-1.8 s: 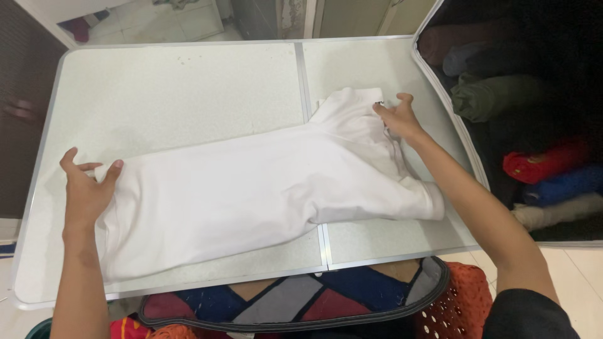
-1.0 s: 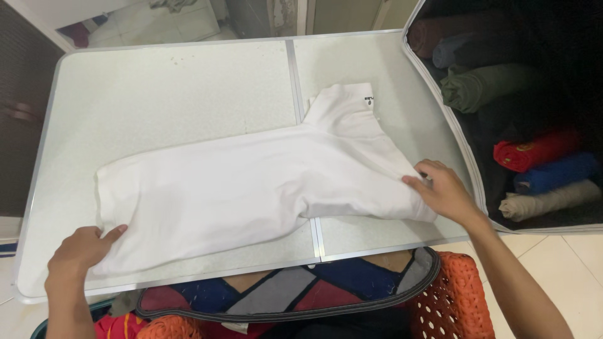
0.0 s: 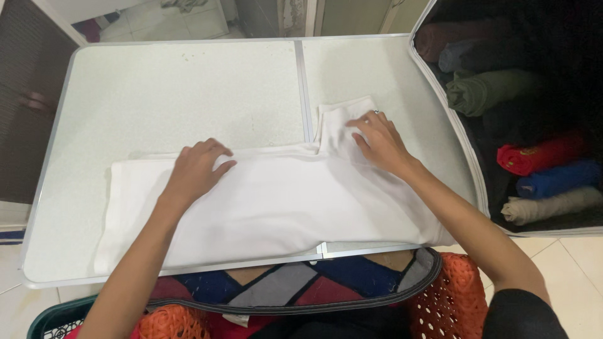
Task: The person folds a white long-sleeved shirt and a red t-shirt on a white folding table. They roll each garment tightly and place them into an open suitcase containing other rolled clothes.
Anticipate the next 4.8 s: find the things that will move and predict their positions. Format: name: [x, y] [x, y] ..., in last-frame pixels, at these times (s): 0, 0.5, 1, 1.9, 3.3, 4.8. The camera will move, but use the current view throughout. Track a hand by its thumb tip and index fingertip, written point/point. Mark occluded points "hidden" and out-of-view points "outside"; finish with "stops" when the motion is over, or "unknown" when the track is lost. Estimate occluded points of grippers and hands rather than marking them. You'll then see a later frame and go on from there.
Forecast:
white shirt: [275, 201] [274, 198] [272, 199] [281, 188] [276, 186] [269, 194]
left hand: [233, 163]/[228, 157] [261, 157]/[258, 156] [259, 160]/[261, 152] [324, 260]/[341, 226] [244, 168]/[247, 146] [217, 190]/[214, 163]
right hand: [353, 139]/[348, 126] [328, 116]/[337, 113] [333, 101]/[341, 97] [341, 137]/[333, 117] [326, 163]/[324, 133] unknown

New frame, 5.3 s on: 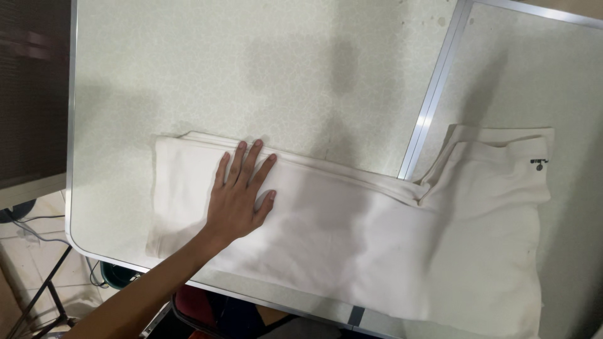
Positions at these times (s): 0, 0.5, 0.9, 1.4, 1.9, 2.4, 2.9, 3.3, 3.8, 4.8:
white shirt: [349, 235] [349, 235] [349, 235] [349, 235] [355, 229] [364, 253] [360, 291] [346, 219] [342, 248] [328, 238]
left hand: [274, 192]/[272, 155] [278, 179]/[276, 142] [285, 168]/[283, 132] [291, 147]/[293, 121] [441, 118]/[435, 86] [548, 92]/[540, 73] [457, 277]/[477, 265] [515, 273]/[538, 262] [510, 269]/[531, 261] [291, 127]/[260, 77]

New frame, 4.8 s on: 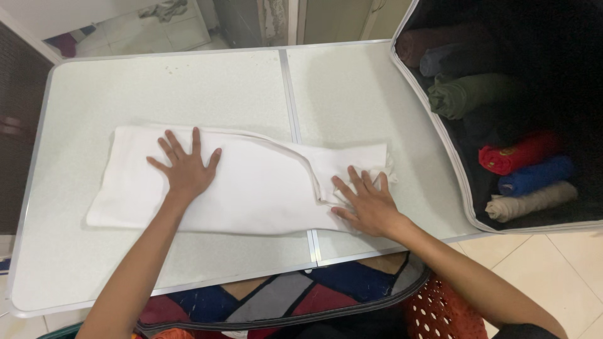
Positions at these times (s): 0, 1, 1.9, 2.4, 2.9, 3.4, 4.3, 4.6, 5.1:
white shirt: [250, 184] [243, 147] [245, 147] [245, 151] [242, 145] [243, 142] [240, 140] stops
left hand: [220, 153]/[194, 130] [270, 133]/[256, 106] [294, 278]/[270, 237] [283, 254]/[274, 232] [275, 241]/[274, 233] [281, 248]/[282, 223] [289, 247]/[273, 220] [281, 248]/[272, 215] [274, 236]/[265, 215]
right hand: [334, 210]/[336, 178] [312, 267]/[292, 211] [297, 266]/[291, 218] [309, 264]/[291, 233] [311, 238]/[292, 223] [303, 219]/[298, 210] [298, 235]/[285, 215] [307, 232]/[285, 221] [282, 239]/[274, 210]

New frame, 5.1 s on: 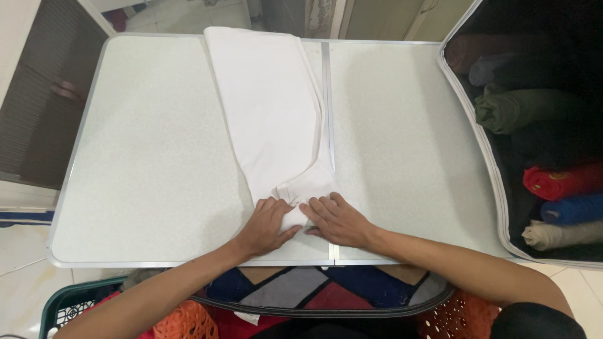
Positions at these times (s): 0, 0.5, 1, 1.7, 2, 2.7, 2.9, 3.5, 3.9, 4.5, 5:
white shirt: [278, 127] [275, 122] [275, 119] [278, 137] [284, 129] [310, 127] [310, 127] [310, 152] [310, 160] [316, 161] [337, 145]
left hand: [299, 230]/[293, 207] [295, 221]/[292, 207] [297, 221]/[291, 195] [325, 247]/[329, 229] [346, 233]/[361, 222] [292, 105]/[298, 92] [257, 107]/[256, 89] [237, 149]/[229, 137] [195, 146]/[192, 136] [208, 179]/[199, 171] [264, 211]/[248, 215]
right hand: [306, 234]/[303, 204] [304, 228]/[308, 207] [303, 212]/[302, 195] [318, 161]/[330, 134] [317, 138]/[314, 118] [367, 181]/[378, 151] [368, 193]/[371, 166] [387, 129]/[386, 109] [373, 113]/[367, 108] [370, 146]/[370, 120] [368, 100]/[364, 79]

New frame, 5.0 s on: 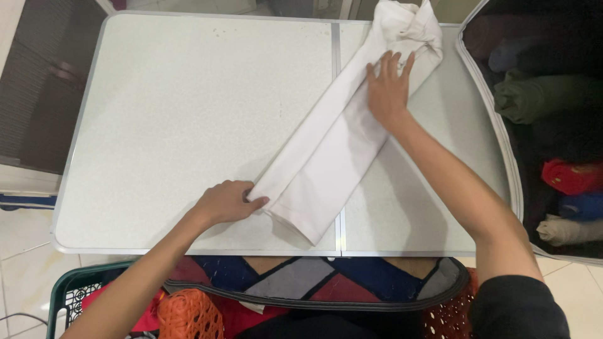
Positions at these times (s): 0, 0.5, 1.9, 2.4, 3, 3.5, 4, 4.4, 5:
white shirt: [344, 132] [365, 130] [373, 124] [373, 124] [374, 122] [374, 122] [368, 137] stops
left hand: [268, 200]/[251, 203] [302, 214]/[288, 202] [310, 221]/[311, 211] [308, 224]/[309, 210] [314, 208]/[314, 196] [311, 224]/[313, 206] [318, 217]/[310, 219] [316, 225]/[317, 217] [321, 236]/[323, 215]
right hand: [377, 85]/[374, 63] [337, 260]/[342, 201] [372, 243]/[371, 234] [373, 245]/[367, 230] [365, 238]/[371, 225] [379, 231]/[372, 213] [370, 244]/[371, 233] [381, 247]/[376, 232] [382, 251]/[379, 235]

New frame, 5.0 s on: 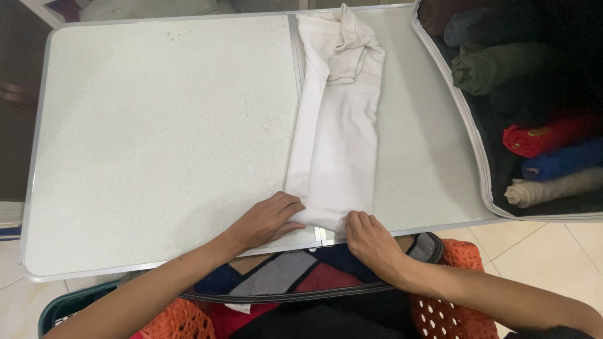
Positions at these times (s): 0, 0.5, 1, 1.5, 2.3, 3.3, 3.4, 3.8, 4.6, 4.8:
left hand: [302, 229]/[302, 208] [301, 213]/[302, 199] [304, 215]/[305, 191] [308, 209]/[306, 190] [307, 188]/[310, 181] [326, 189]/[318, 185] [321, 212]/[317, 187] [322, 201]/[319, 181] [325, 201]/[320, 182] [323, 206]/[316, 179]
right hand: [364, 236]/[359, 220] [365, 229]/[353, 208] [361, 225]/[349, 199] [360, 216]/[349, 198] [341, 210]/[337, 194] [338, 211]/[331, 194] [336, 209]/[333, 194] [336, 200]/[335, 185] [333, 198]/[343, 188] [331, 198]/[342, 189]

